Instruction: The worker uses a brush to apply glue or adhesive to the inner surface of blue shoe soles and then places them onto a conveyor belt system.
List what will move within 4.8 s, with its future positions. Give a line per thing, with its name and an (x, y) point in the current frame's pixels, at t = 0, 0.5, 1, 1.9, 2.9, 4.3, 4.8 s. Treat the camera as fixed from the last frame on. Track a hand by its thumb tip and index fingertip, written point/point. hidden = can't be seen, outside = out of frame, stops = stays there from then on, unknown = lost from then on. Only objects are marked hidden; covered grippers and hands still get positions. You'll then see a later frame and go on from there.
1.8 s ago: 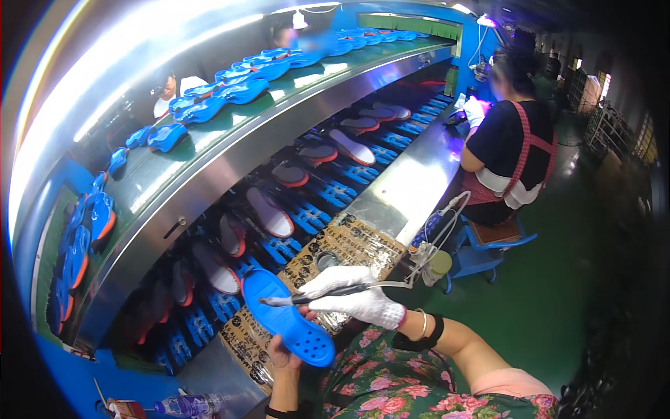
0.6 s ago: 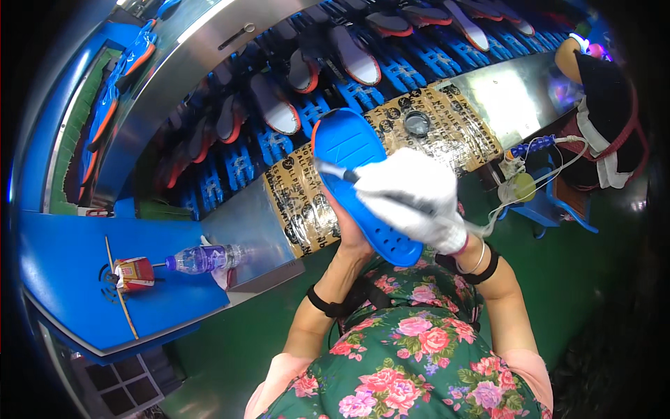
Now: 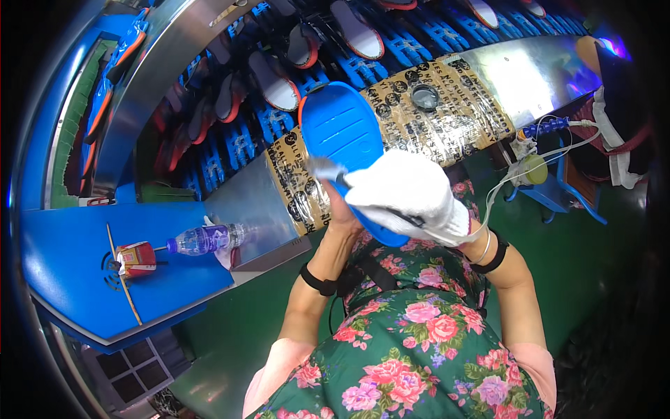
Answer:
glue brush with feed tube: (361, 191) (376, 179) (363, 211) (377, 220) (393, 161) (357, 172) (361, 216)
blue shoe sole with orange edge: (351, 162) (332, 156) (310, 143) (358, 131) (352, 177) (321, 145) (305, 143)
left hand: (307, 166)/(348, 138) (287, 163)/(352, 142) (265, 158)/(337, 139) (301, 105)/(365, 113) (316, 186)/(358, 168) (295, 165)/(345, 128) (271, 162)/(338, 122)
right hand: (369, 198)/(357, 188) (375, 202)/(370, 190) (369, 224)/(357, 217) (374, 230)/(365, 225) (397, 165)/(393, 151) (364, 192)/(358, 181) (362, 221)/(354, 210)

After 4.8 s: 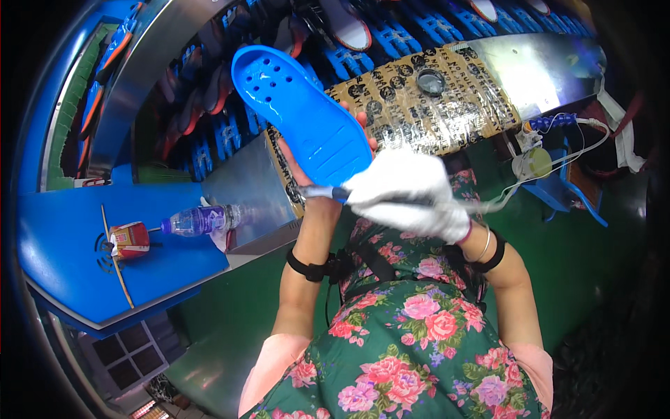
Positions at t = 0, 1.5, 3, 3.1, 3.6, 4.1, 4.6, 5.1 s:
glue brush with feed tube: (361, 196) (356, 223) (410, 134) (415, 128) (384, 136) (408, 127) (437, 122) (402, 126)
blue shoe sole with orange edge: (306, 120) (360, 108) (225, 103) (156, 83) (128, 18) stops
blue shoe sole with orange edge: hidden hidden hidden hidden hidden outside (159, 17) (370, 140)
left hand: (270, 139)/(340, 101) (290, 117)/(363, 109) (176, 153)/(262, 82) (108, 145)/(181, 44) outside outside (196, 67)/(166, 50) (321, 135)/(376, 122)
right hand: (362, 202)/(354, 189) (372, 237)/(357, 230) (419, 147)/(415, 133) (426, 135)/(425, 121) (388, 139)/(385, 129) (408, 128)/(407, 119) (440, 127)/(439, 115) (411, 139)/(408, 120)

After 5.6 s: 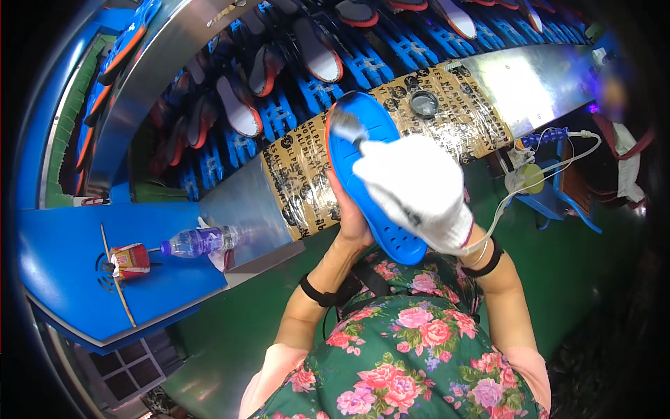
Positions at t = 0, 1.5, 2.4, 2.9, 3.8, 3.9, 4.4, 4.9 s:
glue brush with feed tube: (372, 157) (361, 235) (362, 240) (374, 231) (403, 163) (403, 160) (401, 198) (408, 191)
blue shoe sole with orange edge: (372, 178) (317, 161) (336, 153) (361, 161) (366, 180) (368, 179) (375, 177) (359, 169)
left hand: (323, 173)/(370, 149) (273, 168)/(345, 162) (282, 126)/(356, 130) (327, 120)/(365, 131) (326, 153)/(376, 154) (339, 157)/(380, 156) (325, 169)/(364, 159) (325, 175)/(380, 150)
right hand: (378, 184)/(366, 169) (370, 245)/(364, 234) (370, 253)/(358, 247) (374, 241)/(369, 236) (405, 167)/(404, 154) (404, 168)/(401, 155) (404, 209)/(403, 199) (412, 207)/(410, 194)

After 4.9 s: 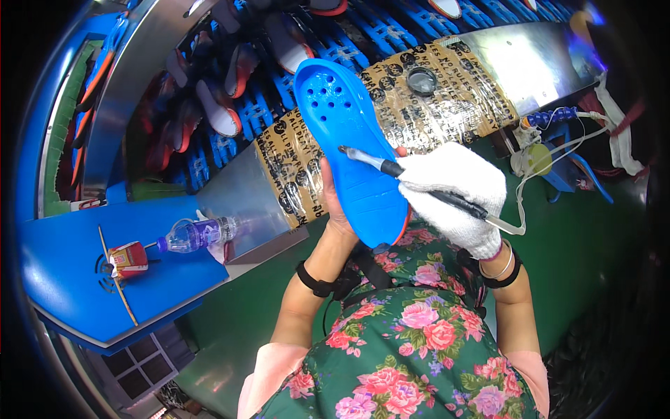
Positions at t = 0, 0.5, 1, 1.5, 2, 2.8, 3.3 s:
glue brush with feed tube: (403, 175) (367, 141) (359, 184) (365, 164) (365, 224) (380, 203) (368, 214)
blue shoe sole with orange edge: (351, 152) (370, 156) (337, 139) (320, 131) (315, 130) (347, 129) (382, 137)
left hand: (316, 161)/(375, 131) (338, 172)/(382, 152) (313, 154)/(374, 127) (291, 145)/(359, 114) (274, 139)/(350, 107) (291, 131)/(371, 118) (327, 135)/(382, 145)
right hand: (409, 192)/(405, 178) (384, 184)/(362, 164) (377, 194)/(367, 178) (375, 193)/(368, 179) (376, 225)/(369, 218) (384, 221)/(381, 214) (390, 246)/(371, 238)

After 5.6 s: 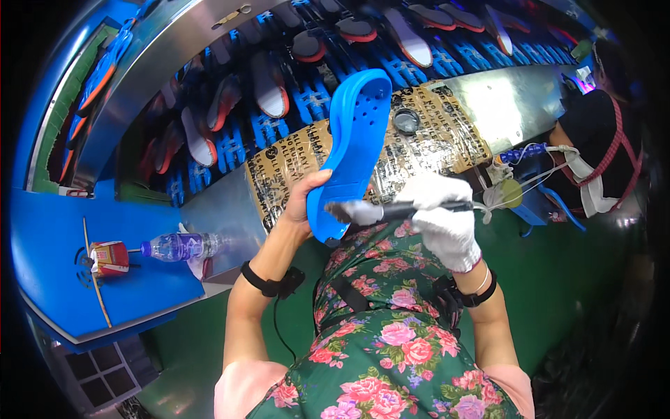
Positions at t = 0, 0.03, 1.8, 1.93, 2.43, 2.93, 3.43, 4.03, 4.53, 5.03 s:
glue brush with feed tube: (396, 211) (398, 203) (398, 155) (399, 156) (402, 146) (390, 151) (344, 189) (339, 207) (358, 199) (351, 238)
blue shoe sole with orange edge: (351, 155) (354, 157) (278, 201) stops
blue shoe sole with orange edge: hidden hidden outside (151, 20) (273, 157) (360, 184) (343, 187) (324, 174) (312, 165) (307, 159)
left hand: (322, 168)/(358, 165) (323, 171)/(357, 166) (154, 6)/(151, 9) (108, 52)/(116, 47) (260, 168)/(284, 145) (303, 166)/(349, 145) (300, 180)/(348, 156) (277, 168)/(331, 147) (264, 160)/(336, 142) (257, 145)/(323, 129)
right hand: (412, 224)/(413, 212) (419, 216)/(419, 203) (395, 159)/(392, 149) (402, 158)/(399, 147) (402, 158)/(399, 139) (387, 164)/(388, 145) (352, 198)/(344, 184) (353, 222)/(344, 213) (361, 224)/(358, 216) (360, 244)/(355, 232)

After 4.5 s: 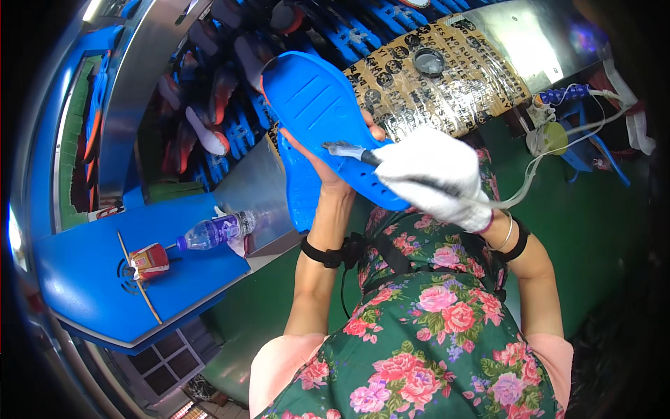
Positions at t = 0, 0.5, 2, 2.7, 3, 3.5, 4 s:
glue brush with feed tube: (382, 162) (378, 207) (413, 131) (362, 105) (375, 107) (362, 167) (375, 170)
blue shoe sole with orange edge: (330, 128) (324, 122) (360, 156) (377, 141) (363, 136) (328, 119) (315, 112)
left hand: (278, 133)/(351, 99) (267, 118)/(335, 87) (320, 158)/(368, 140) (350, 159)/(389, 135) (324, 153)/(375, 122) (305, 137)/(364, 96) (280, 126)/(350, 85)
right hand: (389, 189)/(383, 182) (390, 211)/(381, 201) (423, 131)/(416, 119) (383, 139)/(362, 121) (388, 133)/(378, 118) (376, 170)/(366, 159) (383, 194)/(376, 185)

